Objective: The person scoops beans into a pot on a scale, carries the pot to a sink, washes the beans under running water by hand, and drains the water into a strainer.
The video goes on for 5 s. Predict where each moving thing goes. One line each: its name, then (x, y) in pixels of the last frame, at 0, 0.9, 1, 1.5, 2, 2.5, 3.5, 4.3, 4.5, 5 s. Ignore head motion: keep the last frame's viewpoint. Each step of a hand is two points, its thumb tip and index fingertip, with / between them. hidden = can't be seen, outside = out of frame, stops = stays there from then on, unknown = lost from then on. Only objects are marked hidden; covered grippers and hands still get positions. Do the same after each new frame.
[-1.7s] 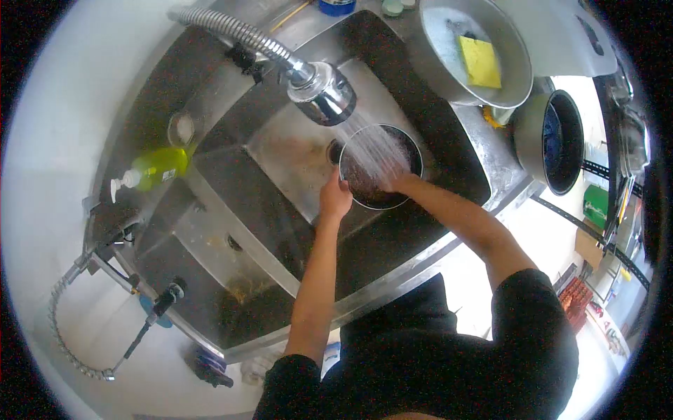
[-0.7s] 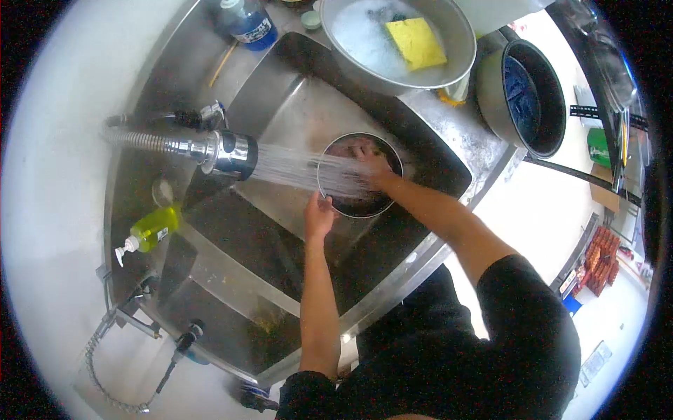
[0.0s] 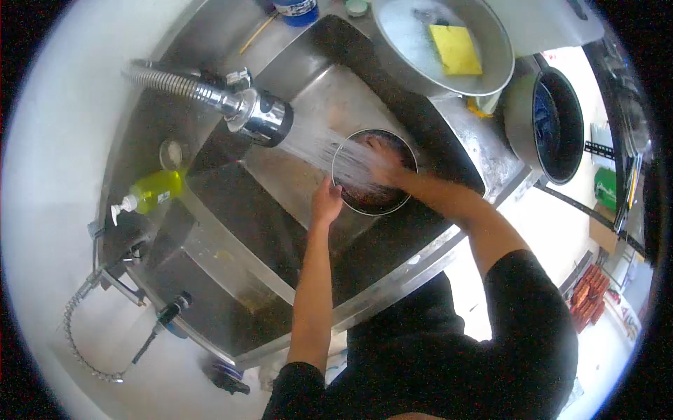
left hand: (339, 188)/(332, 177) (338, 196)/(329, 177) (327, 200)/(317, 182) (331, 191)/(327, 192) (334, 191)/(327, 183) (332, 191)/(328, 180) (332, 194)/(329, 183) (327, 194)/(321, 188) (326, 196)/(322, 189) (328, 201)/(328, 196)
right hand: (360, 171)/(354, 153) (366, 181)/(362, 171) (365, 171)/(363, 160) (359, 183)/(360, 179) (368, 166)/(362, 153) (358, 182)/(361, 173) (362, 167)/(363, 161) (354, 181)/(353, 172) unknown

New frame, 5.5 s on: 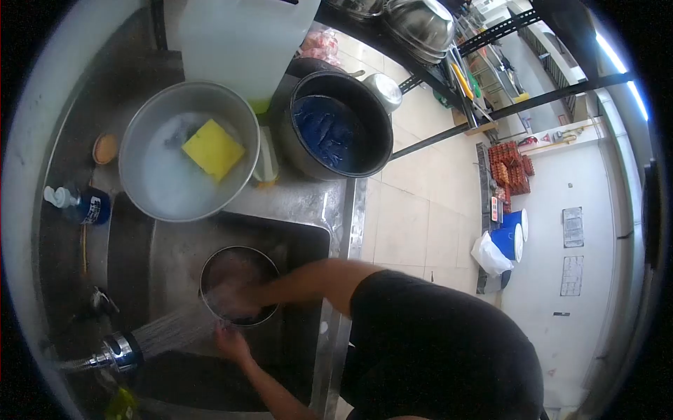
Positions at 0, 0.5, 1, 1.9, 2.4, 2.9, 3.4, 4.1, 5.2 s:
left hand: (228, 325)/(218, 319) (235, 323)/(220, 319) (230, 314)/(221, 311) (231, 312)/(222, 311) (226, 313)/(221, 313) (224, 312)/(218, 308) stops

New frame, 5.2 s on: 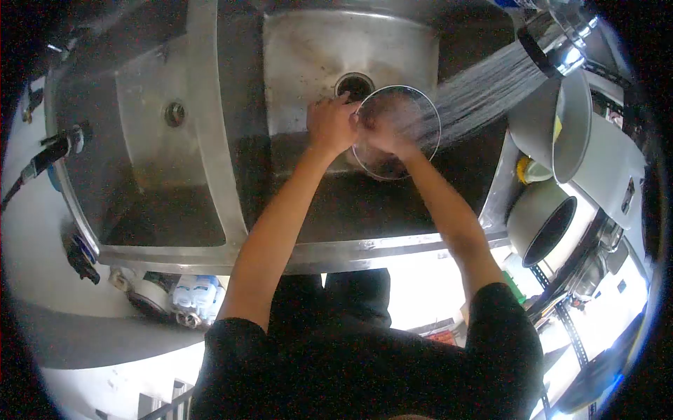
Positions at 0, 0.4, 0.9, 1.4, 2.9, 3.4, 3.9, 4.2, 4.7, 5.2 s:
metal pot of beans: (395, 132) (399, 132) (399, 136) (397, 133) (364, 263) (353, 280) (341, 263) (351, 274) (347, 272) (356, 268)
left hand: (352, 117)/(358, 104) (355, 119)/(358, 106) (361, 126)/(347, 118) (363, 124)/(350, 127) (288, 290)/(281, 222) (302, 314)/(294, 248) (279, 296)/(275, 237) (295, 302)/(294, 260) (286, 297)/(283, 245) (295, 295)/(286, 239)
right hand: (368, 127)/(371, 112) (375, 134)/(383, 113) (428, 84)/(410, 76) (499, 14)/(477, 12) (438, 240)/(426, 239) (495, 310)/(483, 300) (638, 195)/(637, 204) (635, 180)/(634, 186) (646, 212)/(645, 211) (609, 308)/(610, 299)

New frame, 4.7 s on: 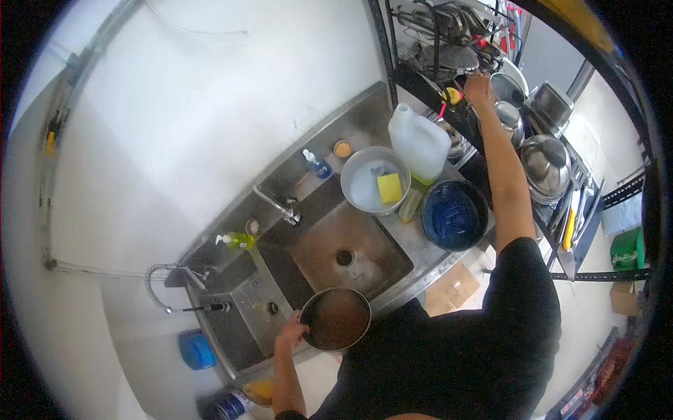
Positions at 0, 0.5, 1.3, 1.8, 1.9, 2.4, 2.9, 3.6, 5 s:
metal pot of beans: (335, 319) (338, 316) (338, 315) (338, 308) (337, 307) (337, 302) (336, 298) (336, 296) (328, 288)
mesh strainer with handle: (456, 58) (493, 117) (344, 274) (346, 270) (346, 269) (345, 269) (347, 271) (349, 267) (347, 266)
left hand: (306, 329)/(300, 311) (308, 327)/(303, 311) (308, 318)/(309, 303) (306, 308)/(311, 291) (306, 306)/(310, 289) (306, 299)/(312, 280) (306, 293)/(312, 277) (307, 288)/(314, 276) (305, 276)/(302, 271)
right hand: (470, 79)/(475, 77) (508, 168)/(510, 162) (374, 286)/(373, 285) (376, 282)/(374, 281) (376, 281)/(375, 281) (373, 278)/(373, 278) (372, 277)/(374, 278) (371, 271)/(378, 274) (372, 270)/(376, 271)

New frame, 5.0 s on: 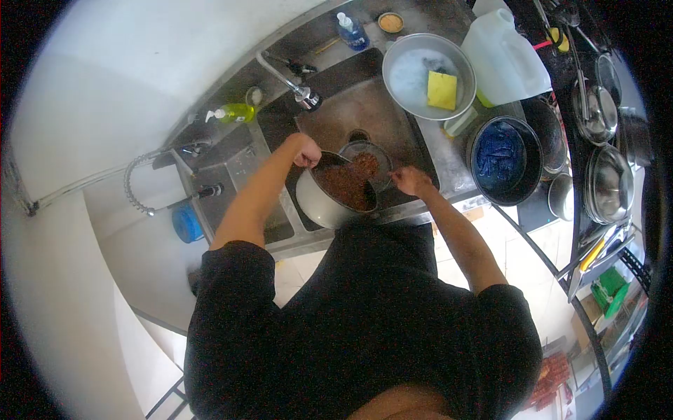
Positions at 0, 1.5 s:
metal pot of beans: (336, 188) (321, 187)
mesh strainer with handle: (365, 164) (351, 165)
left hand: (312, 168)/(309, 162) (298, 163)/(297, 158)
right hand: (392, 176)/(395, 176) (374, 179)/(383, 182)

